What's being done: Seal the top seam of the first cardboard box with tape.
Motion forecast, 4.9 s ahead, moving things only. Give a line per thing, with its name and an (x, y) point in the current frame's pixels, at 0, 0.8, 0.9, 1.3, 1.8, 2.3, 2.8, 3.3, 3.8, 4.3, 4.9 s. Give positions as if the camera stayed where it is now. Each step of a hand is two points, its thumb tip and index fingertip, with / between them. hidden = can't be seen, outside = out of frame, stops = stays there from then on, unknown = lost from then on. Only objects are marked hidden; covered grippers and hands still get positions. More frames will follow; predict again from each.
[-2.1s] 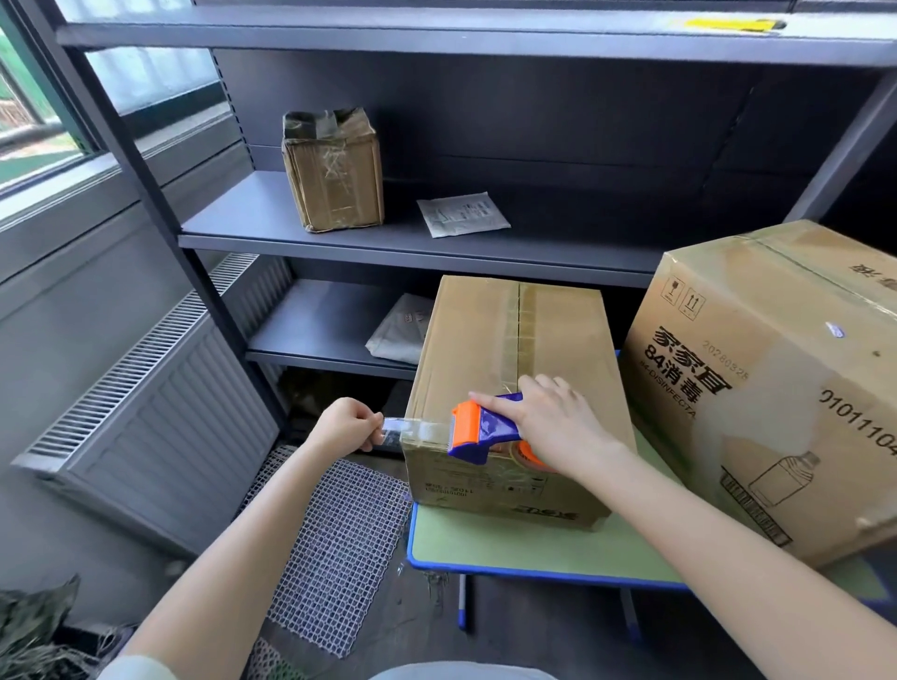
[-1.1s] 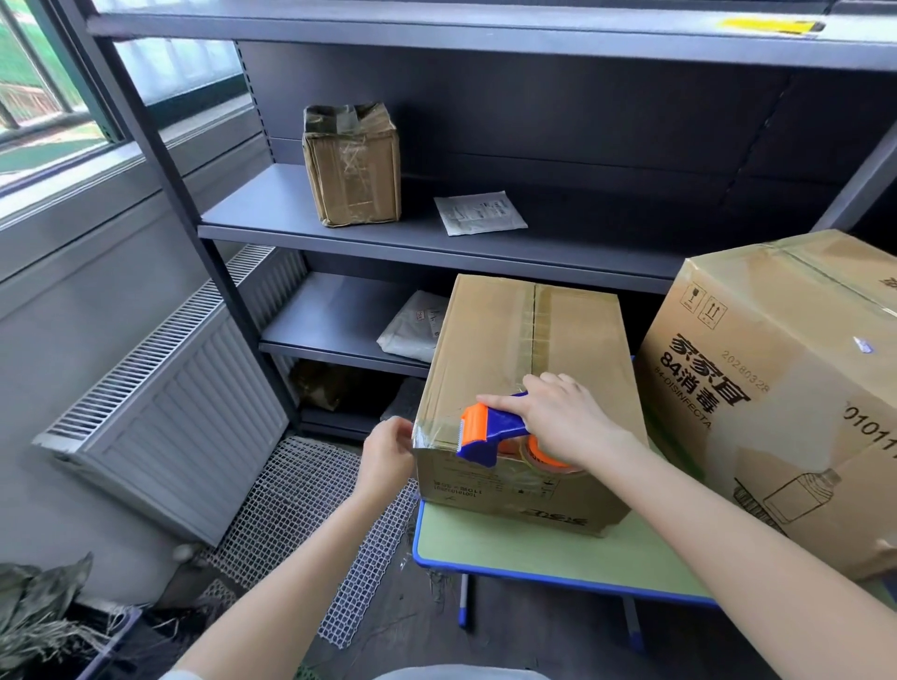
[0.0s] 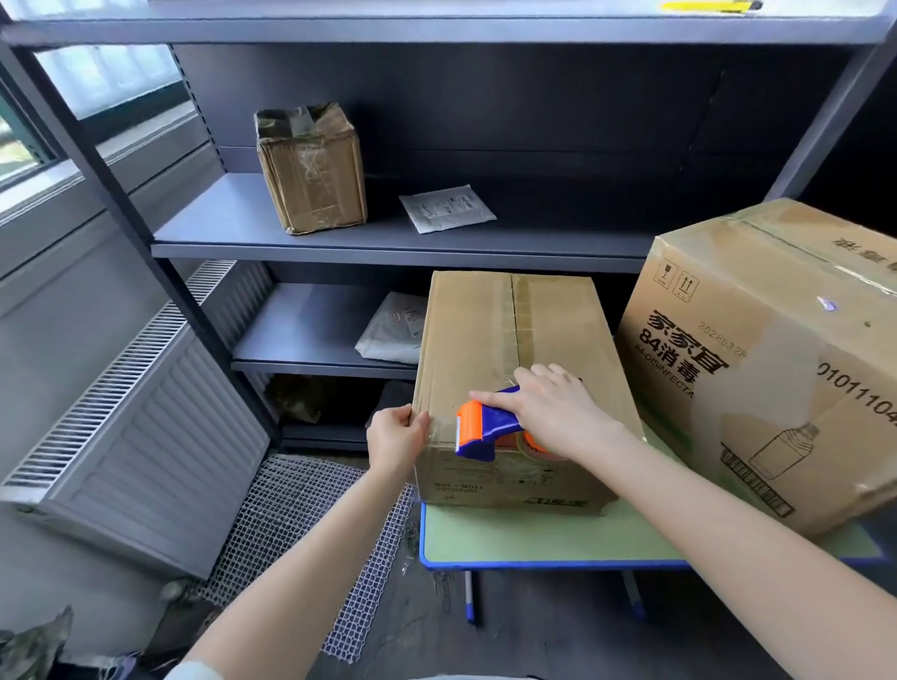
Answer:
orange and blue tape dispenser: (496, 426) (537, 424) (542, 427) (558, 424) (610, 415) (618, 421) (613, 424) (601, 426) (587, 426) (664, 428) (632, 436)
medium cardboard box with plain top: (521, 384) (538, 386) (539, 387) (550, 386) (547, 386) (569, 390) (550, 391) (539, 387) (530, 386) (536, 387) (522, 385)
left hand: (422, 411)/(430, 429) (422, 414)/(418, 407) (422, 414)/(419, 407) (429, 411)/(424, 407) (426, 411)/(417, 406) (505, 442)/(467, 414) (491, 470)/(476, 427) (504, 458)/(515, 423) (500, 441)/(494, 426) (518, 451)/(499, 421) (521, 451)/(537, 418)
right hand: (509, 400)/(466, 369) (537, 399)/(495, 371) (547, 394)/(501, 371) (562, 388)/(515, 371) (609, 378)/(554, 372) (618, 386)/(564, 373) (613, 384)/(560, 376) (599, 391)/(551, 374) (581, 398)/(536, 374) (670, 391)/(612, 371) (636, 403)/(588, 381)

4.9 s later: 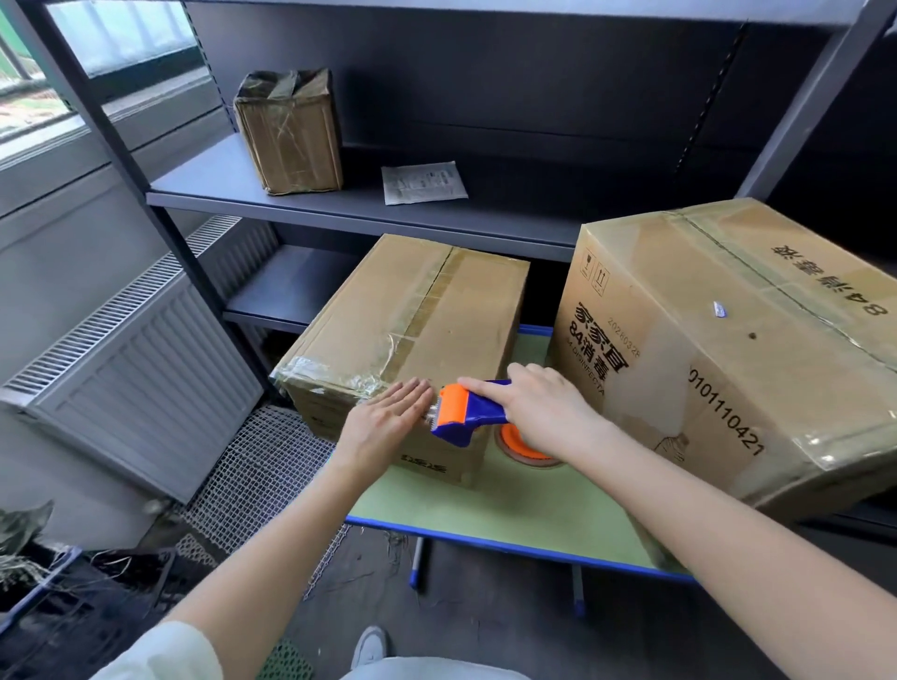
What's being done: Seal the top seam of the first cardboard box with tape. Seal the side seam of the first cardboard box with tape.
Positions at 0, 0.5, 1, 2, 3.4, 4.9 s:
orange and blue tape dispenser: (485, 415) (503, 410) (596, 416) (555, 446) (449, 353) (476, 363)
left hand: (405, 419)/(425, 390) (407, 413)/(429, 385) (399, 415)/(424, 393) (478, 446)/(495, 418) (350, 389)/(359, 382) (292, 391)/(264, 387)
right hand: (495, 384)/(453, 356) (511, 381)/(465, 346) (616, 390)/(556, 362) (554, 427)/(523, 411) (433, 426)/(445, 359) (302, 400)/(291, 380)

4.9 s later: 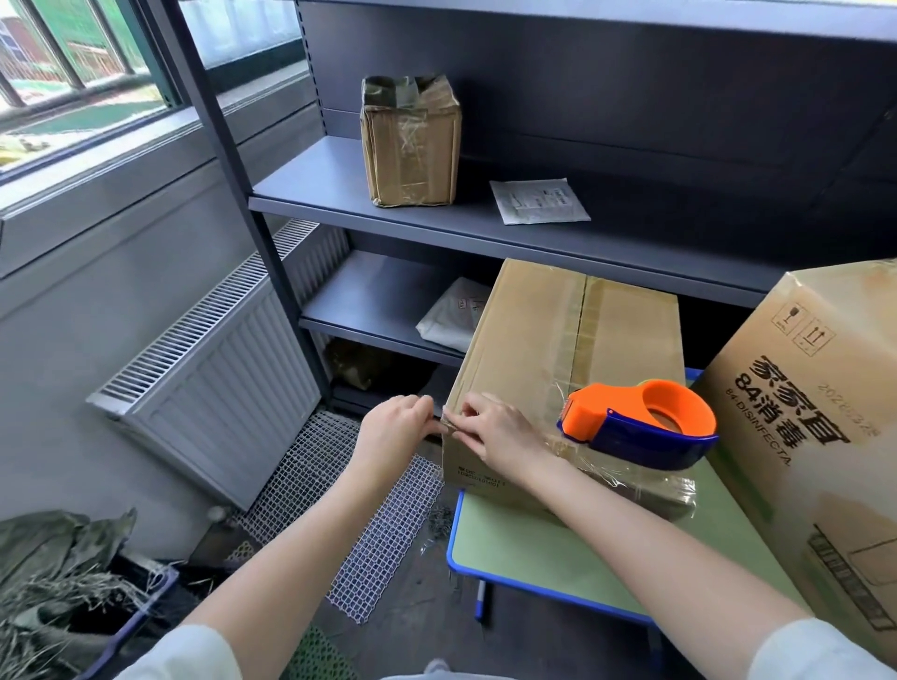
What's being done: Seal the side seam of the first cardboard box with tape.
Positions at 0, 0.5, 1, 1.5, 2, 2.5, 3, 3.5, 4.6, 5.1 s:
medium cardboard box with plain top: (572, 386) (572, 386) (572, 386) (572, 386) (572, 386) (572, 386) (572, 386) (572, 386) (577, 397) (576, 409)
left hand: (443, 435)/(419, 430) (481, 440)/(474, 404) (515, 442)/(512, 418) (620, 473)/(615, 451) (646, 485)/(649, 459) (671, 501)/(682, 476) (687, 511)/(692, 481) (684, 500)/(688, 478) (521, 430)/(510, 401) (535, 476)/(516, 447)
right hand: (459, 447)/(445, 424) (506, 445)/(490, 405) (553, 458)/(520, 414) (644, 487)/(626, 453) (658, 504)/(640, 465) (724, 495)/(707, 479) (693, 494)/(693, 488) (694, 494)/(690, 489) (552, 460)/(536, 411) (578, 477)/(539, 435)

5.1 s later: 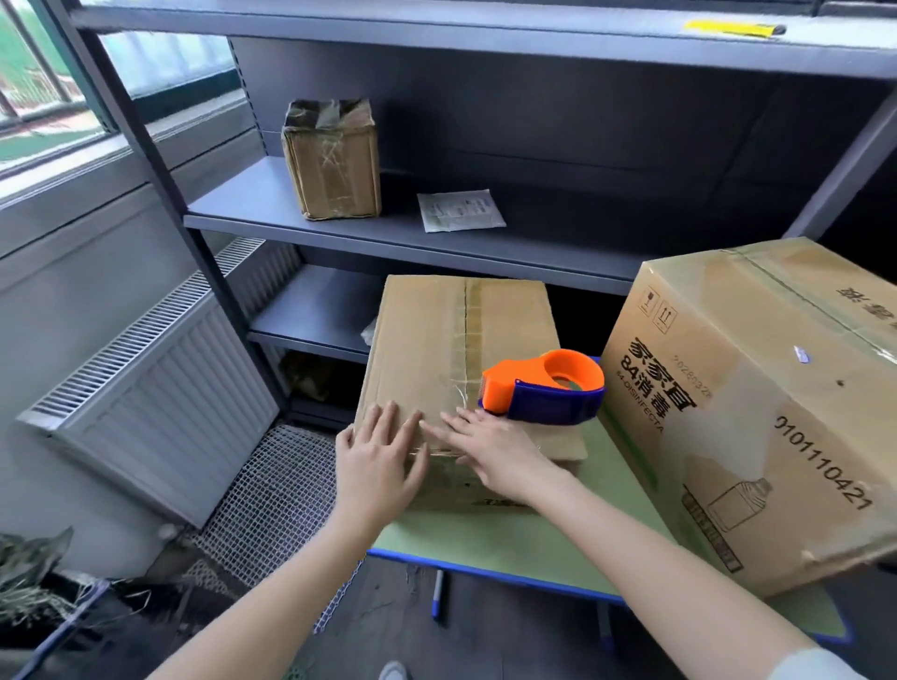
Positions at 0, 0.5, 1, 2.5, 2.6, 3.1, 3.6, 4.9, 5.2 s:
orange and blue tape dispenser: (544, 388) (544, 388) (544, 388) (544, 388) (544, 388) (544, 388) (544, 388) (448, 288) (495, 290)
medium cardboard box with plain top: (467, 390) (481, 406) (477, 407) (495, 425) (497, 423) (494, 420) (499, 410) (508, 408) (508, 408)
left hand: (422, 450)/(413, 427) (456, 479)/(468, 448) (465, 535)/(463, 447) (509, 493)/(478, 459) (488, 493)/(483, 458) (420, 496)/(439, 414) (510, 473)/(510, 424) (424, 305)/(430, 310) (458, 301)/(464, 306)
right hand: (460, 448)/(424, 412) (492, 471)/(493, 424) (482, 507)/(480, 430) (568, 455)/(530, 421) (566, 453)/(528, 417) (445, 527)/(438, 447) (574, 492)/(521, 436) (508, 410)/(492, 393) (506, 395)/(511, 374)

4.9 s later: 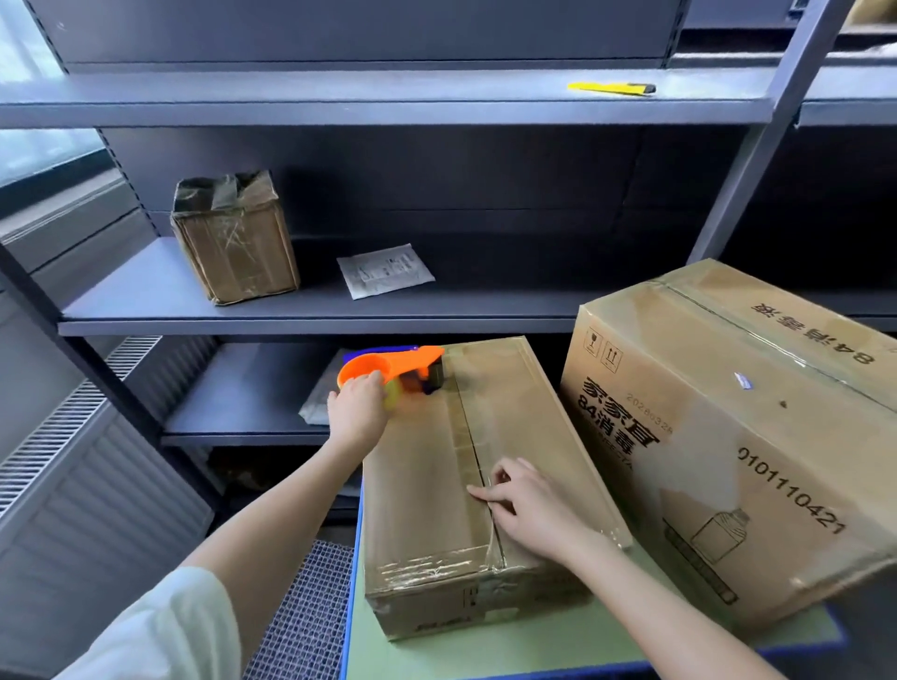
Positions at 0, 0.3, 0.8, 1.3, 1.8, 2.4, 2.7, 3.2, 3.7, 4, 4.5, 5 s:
orange and blue tape dispenser: (390, 369) (445, 375) (629, 565) (626, 648) (578, 629) (538, 656) outside outside outside outside outside outside
left hand: (367, 392)/(374, 397) (405, 385)/(412, 391) (490, 467)/(508, 460) (446, 455)/(466, 469) (442, 488)/(448, 503) (402, 496)/(403, 519) (354, 532)/(356, 556) (301, 592)/(299, 615) (322, 565)/(312, 602) (327, 567)/(318, 605) (364, 576)/(365, 585) (359, 595)/(361, 550)
right hand: (482, 496)/(461, 479) (477, 482)/(476, 453) (506, 474)/(513, 395) (530, 508)/(498, 423) (525, 486)/(489, 415) (509, 501)/(457, 448) (488, 508)/(429, 466) (525, 518)/(466, 483) (540, 510)/(482, 476) (537, 514)/(480, 479) (536, 511)/(479, 477) (543, 510)/(488, 475)

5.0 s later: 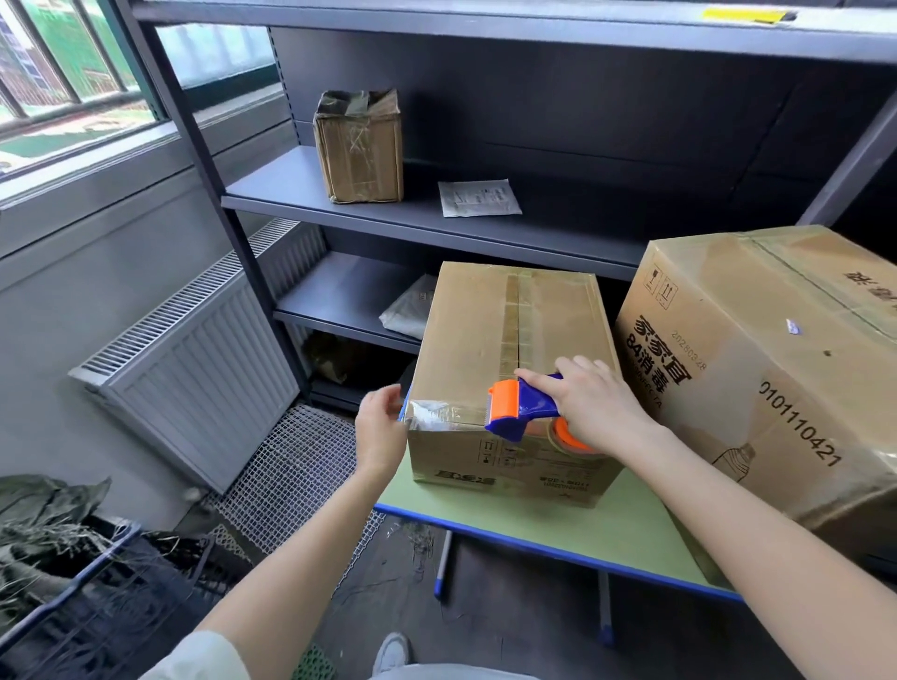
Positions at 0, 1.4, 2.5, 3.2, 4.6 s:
orange and blue tape dispenser: (533, 409) (547, 401) (565, 409) (606, 424) (633, 439)
medium cardboard box with plain top: (513, 379) (504, 373) (508, 362) (493, 364) (483, 365)
left hand: (395, 421)/(404, 394) (436, 421)/(425, 400) (486, 419)/(499, 398) (490, 416)/(475, 398) (522, 433)/(516, 413)
right hand: (554, 386)/(515, 349) (561, 361)/(516, 339) (580, 373)/(539, 347) (627, 395)/(581, 362) (653, 415)/(604, 376)

